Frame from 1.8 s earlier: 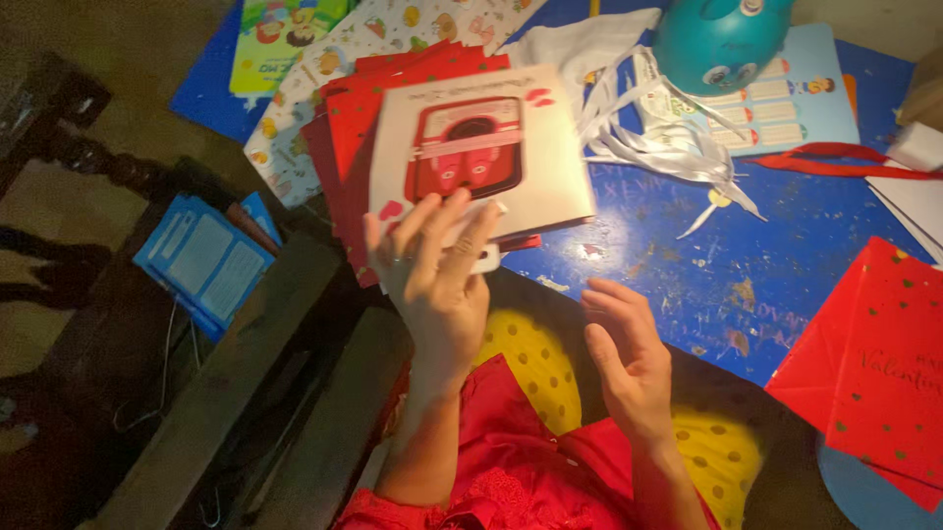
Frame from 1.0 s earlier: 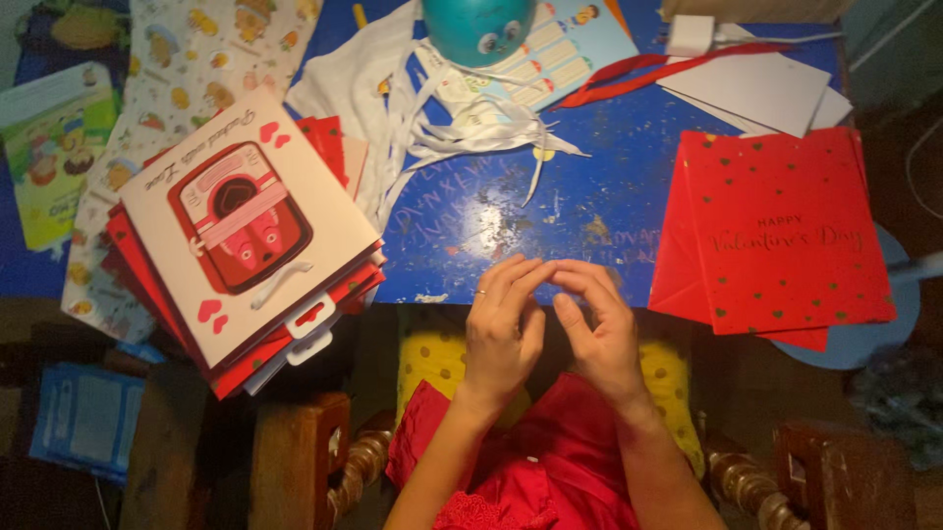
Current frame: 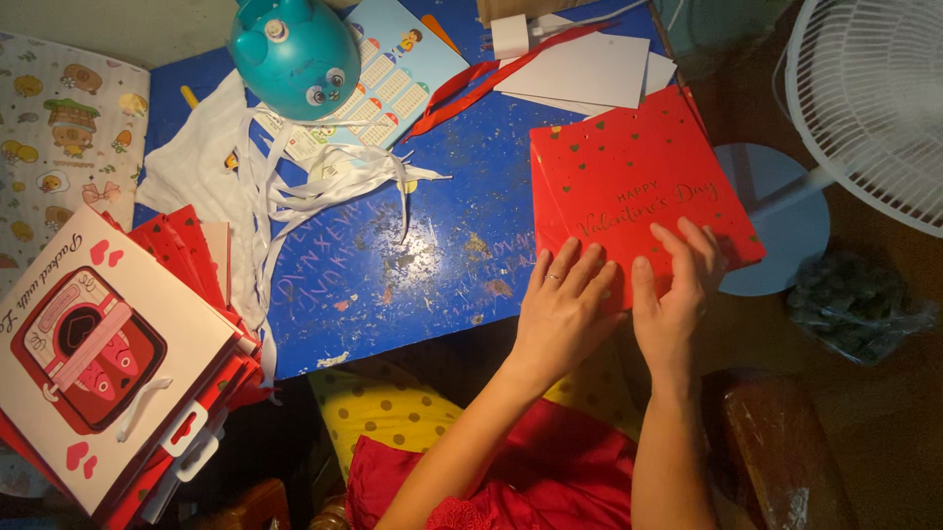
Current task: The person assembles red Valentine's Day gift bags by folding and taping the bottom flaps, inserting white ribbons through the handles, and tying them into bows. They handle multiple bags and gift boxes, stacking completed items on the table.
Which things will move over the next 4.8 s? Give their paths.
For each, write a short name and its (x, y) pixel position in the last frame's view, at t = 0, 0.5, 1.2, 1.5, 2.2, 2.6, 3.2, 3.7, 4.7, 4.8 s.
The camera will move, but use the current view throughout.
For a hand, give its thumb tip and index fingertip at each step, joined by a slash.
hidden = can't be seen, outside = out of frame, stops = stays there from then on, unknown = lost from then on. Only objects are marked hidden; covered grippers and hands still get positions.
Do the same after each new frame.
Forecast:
red Valentine's gift bag with gold hearts: (645, 199) (637, 194) (496, 232) (476, 238) (448, 227) (447, 215) (389, 255) (370, 282) (410, 290) (410, 289)
left hand: (616, 315)/(611, 264) (585, 285)/(590, 268) (343, 246)/(338, 226) (390, 275)/(363, 238) (458, 307)/(452, 290) (412, 300)/(414, 278) (298, 341)/(286, 327) (279, 332)/(254, 320) (322, 348)/(305, 322) (317, 343)/(298, 321)
right hand: (639, 261)/(656, 231) (677, 279)/(719, 248) (617, 259)/(620, 243) (561, 256)/(562, 236) (520, 271)/(517, 256) (467, 301)/(471, 294) (366, 302)/(359, 284) (573, 157)/(547, 161) (580, 96)/(601, 12) (587, 103)/(613, 24)

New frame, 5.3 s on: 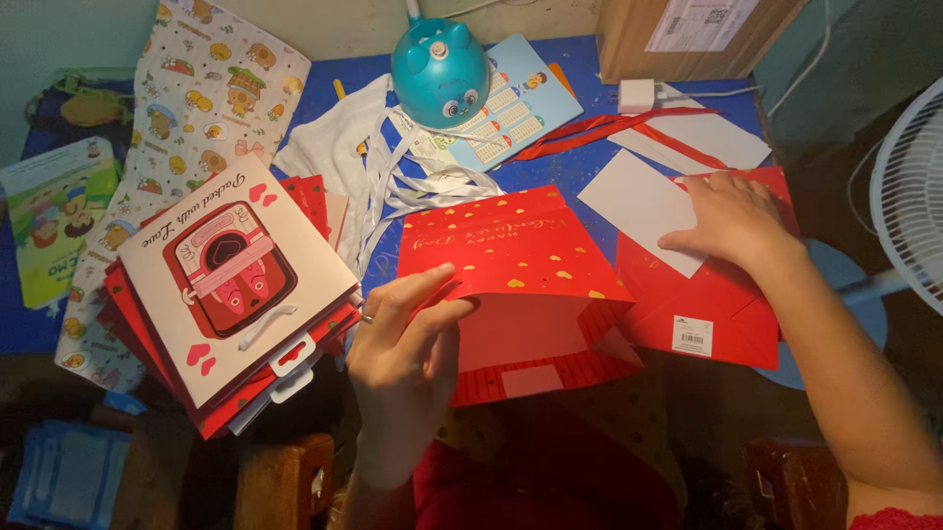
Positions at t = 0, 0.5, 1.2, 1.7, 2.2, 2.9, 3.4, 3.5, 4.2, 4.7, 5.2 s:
red Valentine's gift bag with gold hearts: (508, 287) (486, 277) (499, 261) (547, 270) (507, 256) (507, 255) (509, 257) (522, 259) (524, 260) (502, 218) (519, 219)
white cardboard insert: (645, 211) (654, 189) (493, 283) hidden hidden hidden hidden hidden hidden hidden hidden
left hand: (450, 312)/(459, 300) (450, 303)/(428, 265) (400, 297)/(391, 257) (450, 348)/(452, 315) (419, 352)/(413, 312) (425, 360)/(419, 320) (422, 351)/(418, 308) (423, 350)/(420, 306) (419, 336)/(413, 268) (429, 301)/(400, 238) (360, 249)/(402, 211)
right hand: (666, 249)/(687, 178) (683, 191)/(700, 171) (579, 258)/(571, 247) (579, 285)/(578, 276) (551, 257)/(552, 249) (522, 249)/(526, 241) (522, 253)/(528, 243) (523, 255)/(529, 246) (508, 260)/(516, 250) (490, 310)/(500, 299) (633, 155)/(607, 126)

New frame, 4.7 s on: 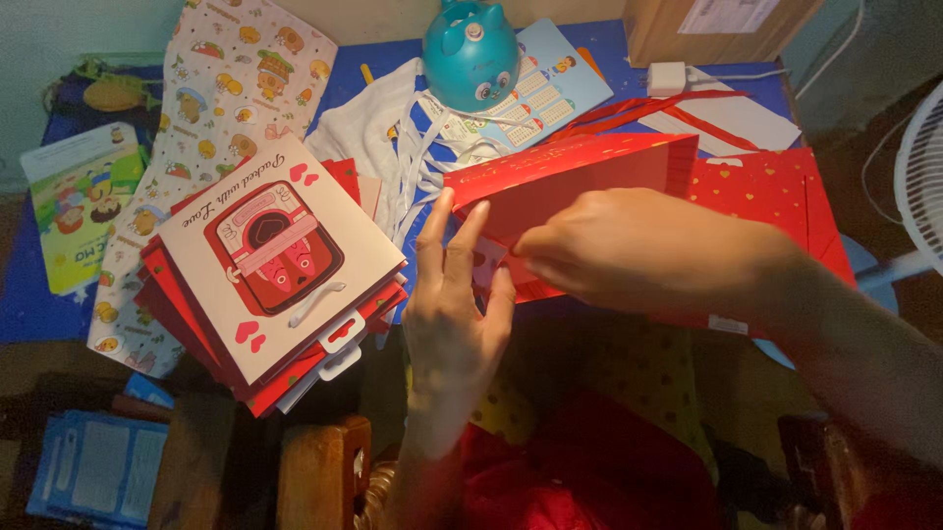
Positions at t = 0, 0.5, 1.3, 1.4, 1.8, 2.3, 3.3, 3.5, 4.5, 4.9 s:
red Valentine's gift bag with gold hearts: (575, 184) (576, 192) (548, 245) (544, 245) (550, 262) (535, 257) stops
teal desk lamp with cartoon eyes: (471, 60) (471, 60) (471, 60) (471, 60) (471, 60) (471, 60) (471, 60) (471, 60) (471, 60) (452, 36)
left hand: (500, 269)/(478, 203) (430, 217)/(459, 184) (482, 231)/(423, 186) (483, 228)/(425, 179) (477, 229)/(466, 201) (504, 264)/(487, 229) (531, 293)/(493, 251) (534, 288)/(503, 249) (548, 351)/(512, 263) (553, 342)/(510, 258)
right hand: (558, 277)/(563, 268) (692, 127)/(659, 101) (577, 196)/(585, 140) (574, 202)/(583, 143) (587, 207)/(590, 155) (602, 212)/(581, 184) (537, 273)/(549, 226) (538, 277)/(543, 233) (504, 86)/(507, 82) outside

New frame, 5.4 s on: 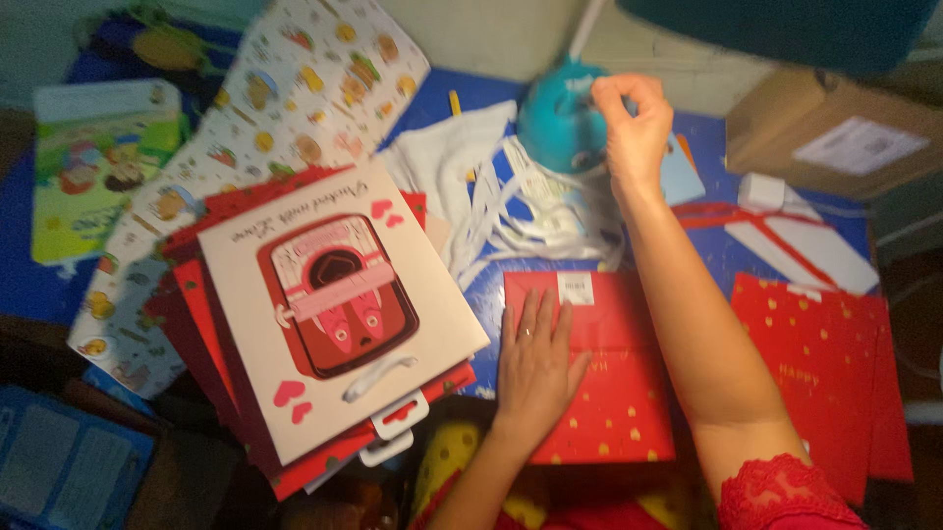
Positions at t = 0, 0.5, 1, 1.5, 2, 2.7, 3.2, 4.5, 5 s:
left hand: (587, 354)/(564, 301) (568, 355)/(549, 300) (559, 355)/(560, 313) (561, 349)/(570, 334) (567, 353)/(573, 337) (582, 353)/(574, 334) (576, 351)/(574, 335) (568, 348)/(573, 334) (565, 348)/(572, 336)
right hand: (598, 79)/(595, 88) (636, 351)/(610, 355) (619, 351)/(600, 354) (610, 353)/(596, 356) (606, 354)/(596, 356) (604, 346)/(593, 348) (605, 350)/(594, 350) (582, 348)/(598, 349) (591, 348)/(603, 332)

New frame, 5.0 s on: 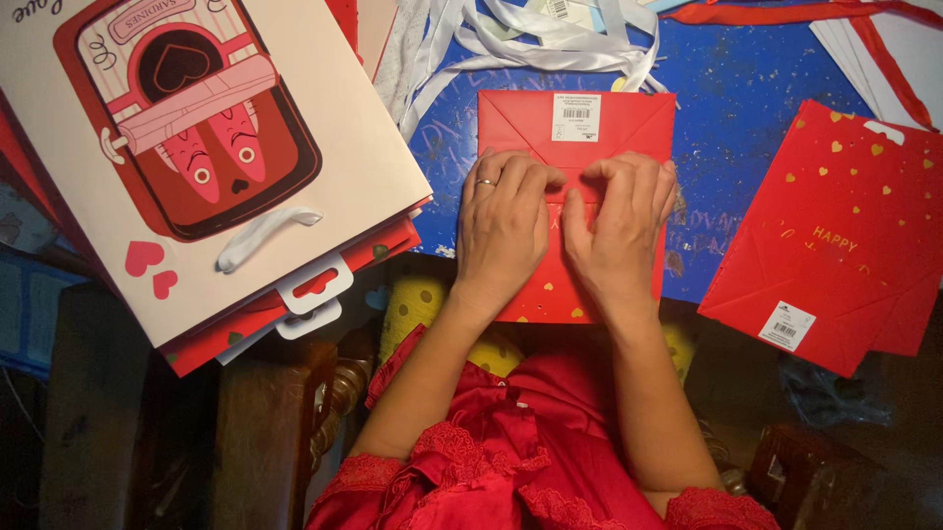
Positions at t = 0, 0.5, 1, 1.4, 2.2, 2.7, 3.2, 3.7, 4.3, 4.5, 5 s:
red Valentine's gift bag with gold hearts: (567, 206) (569, 216) (573, 228) (567, 225) (571, 237) (574, 231) (577, 224) (583, 227) (591, 224) (603, 219) (604, 218)
white satin ribbon: hidden (589, 80) (597, 95) (581, 88) (737, 317) (853, 169) (853, 169) hidden hidden hidden hidden
red satin ribbon: (788, 13) (788, 13) (788, 13) (788, 13) (788, 13) (795, 15) (796, 85) (539, 346) (552, 383) (598, 349) (586, 324)
left hand: (543, 194)/(553, 178) (555, 206)/(556, 183) (544, 213)/(555, 195) (545, 211)/(555, 195) (552, 222)/(560, 211) (553, 215)/(557, 206) (553, 217)/(557, 206) (554, 253)/(565, 241) (540, 338)/(538, 296) (561, 329)/(551, 291) (564, 301)/(562, 289)
right hand: (578, 195)/(595, 174) (581, 206)/(593, 179) (648, 97)/(652, 91) (636, 64)/(645, 58) (777, 185)/(772, 181) (722, 33)/outside (807, 129)/(835, 113) (589, 347)/(575, 343) (581, 368)/(563, 352) (594, 359)/(588, 332) (593, 329)/(602, 314)

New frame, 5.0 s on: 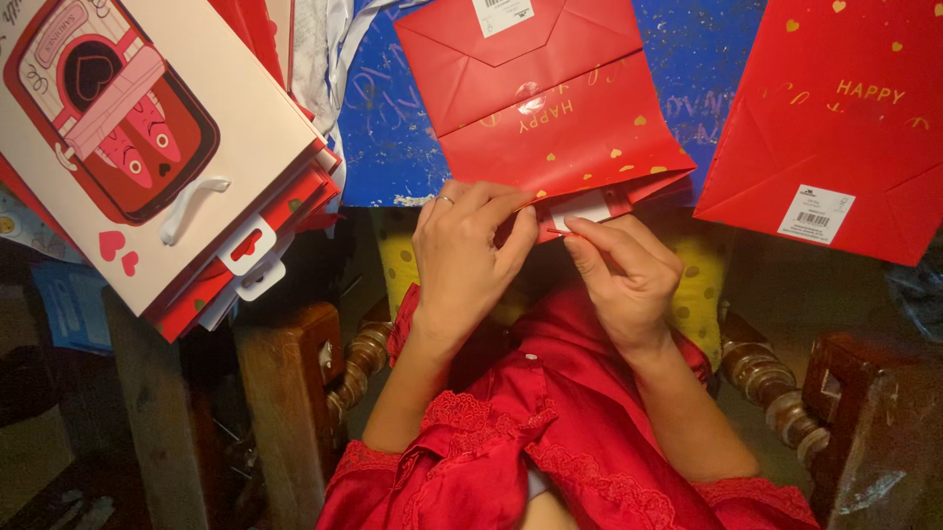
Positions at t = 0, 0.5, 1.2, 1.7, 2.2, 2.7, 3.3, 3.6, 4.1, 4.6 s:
red Valentine's gift bag with gold hearts: (542, 103) (545, 102) (543, 100) (547, 102) (546, 99) (551, 105) (553, 107) (554, 111) (553, 125) (553, 125)
red satin ribbon: (578, 238) (555, 209) (567, 228) (568, 234) (520, 203) (485, 197) (499, 192) (510, 212) (533, 237) (606, 209)
left hand: (527, 212)/(525, 199) (531, 208)/(520, 195) (544, 235)/(535, 208) (535, 204)/(526, 205) (491, 184)/(490, 183) (397, 168)/(406, 162) (405, 161)/(414, 151) (411, 183)/(427, 180) (540, 176)/(553, 162) (598, 207)/(600, 198)
right hand: (570, 238)/(575, 219) (562, 213)/(571, 213) (562, 221)/(573, 217) (581, 228)/(576, 217) (563, 219)/(564, 206) (574, 229)/(575, 216) (621, 233)/(630, 241) (549, 232)/(553, 207) (594, 273)/(594, 263) (629, 252)/(618, 235)

